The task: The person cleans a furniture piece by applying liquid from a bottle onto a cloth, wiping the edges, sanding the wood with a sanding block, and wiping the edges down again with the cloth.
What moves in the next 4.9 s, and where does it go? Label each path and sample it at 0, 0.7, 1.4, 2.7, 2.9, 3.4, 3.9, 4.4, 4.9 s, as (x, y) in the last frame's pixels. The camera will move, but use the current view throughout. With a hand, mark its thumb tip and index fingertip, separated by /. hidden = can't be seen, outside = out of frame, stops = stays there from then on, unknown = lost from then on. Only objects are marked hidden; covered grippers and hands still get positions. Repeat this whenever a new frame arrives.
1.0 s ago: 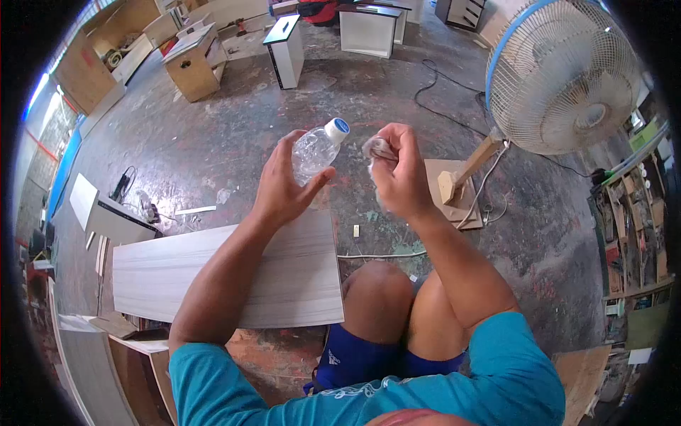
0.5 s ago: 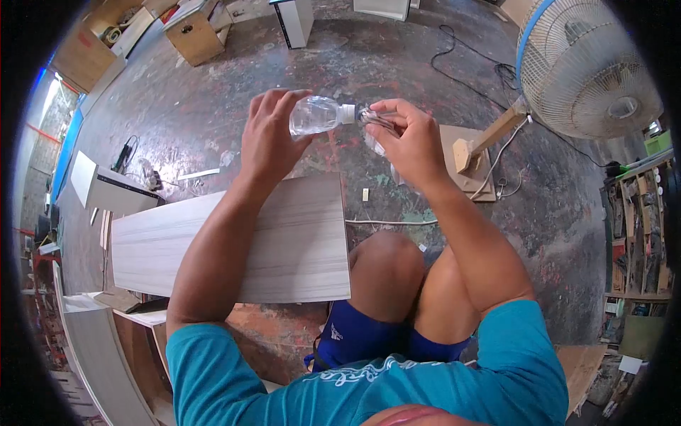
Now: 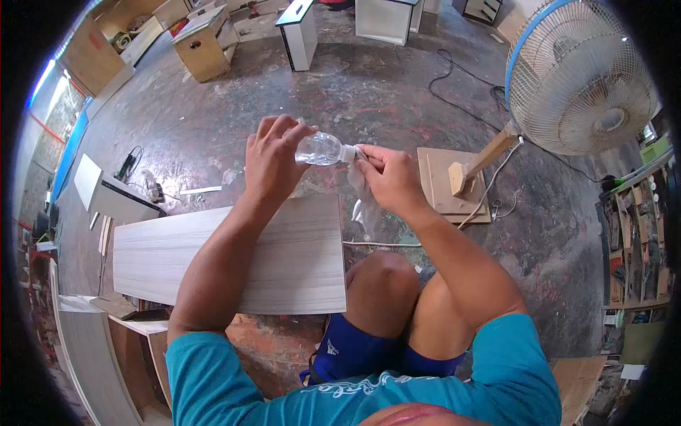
clear plastic bottle with white cap: (318, 149) (324, 155) (324, 158) (326, 160) (326, 161) (320, 155) (306, 155) (316, 164) (316, 164)
small white cloth: (360, 187) (365, 195) (367, 195) (368, 193) (368, 193) (360, 186) (349, 260) (362, 240) (361, 250)
left hand: (306, 160)/(313, 131) (307, 164)/(314, 141) (309, 166)/(312, 144) (317, 175)/(313, 149) (319, 177)/(313, 151) (323, 171)/(307, 146) (321, 164)/(299, 149) (332, 180)/(313, 163) (330, 183)/(307, 163)
right hand: (361, 163)/(359, 147) (361, 170)/(361, 153) (362, 168)/(360, 152) (365, 166)/(362, 151) (365, 166)/(362, 150) (358, 165)/(356, 154) (342, 243)/(349, 240) (342, 219)/(347, 216) (349, 244)/(346, 240)

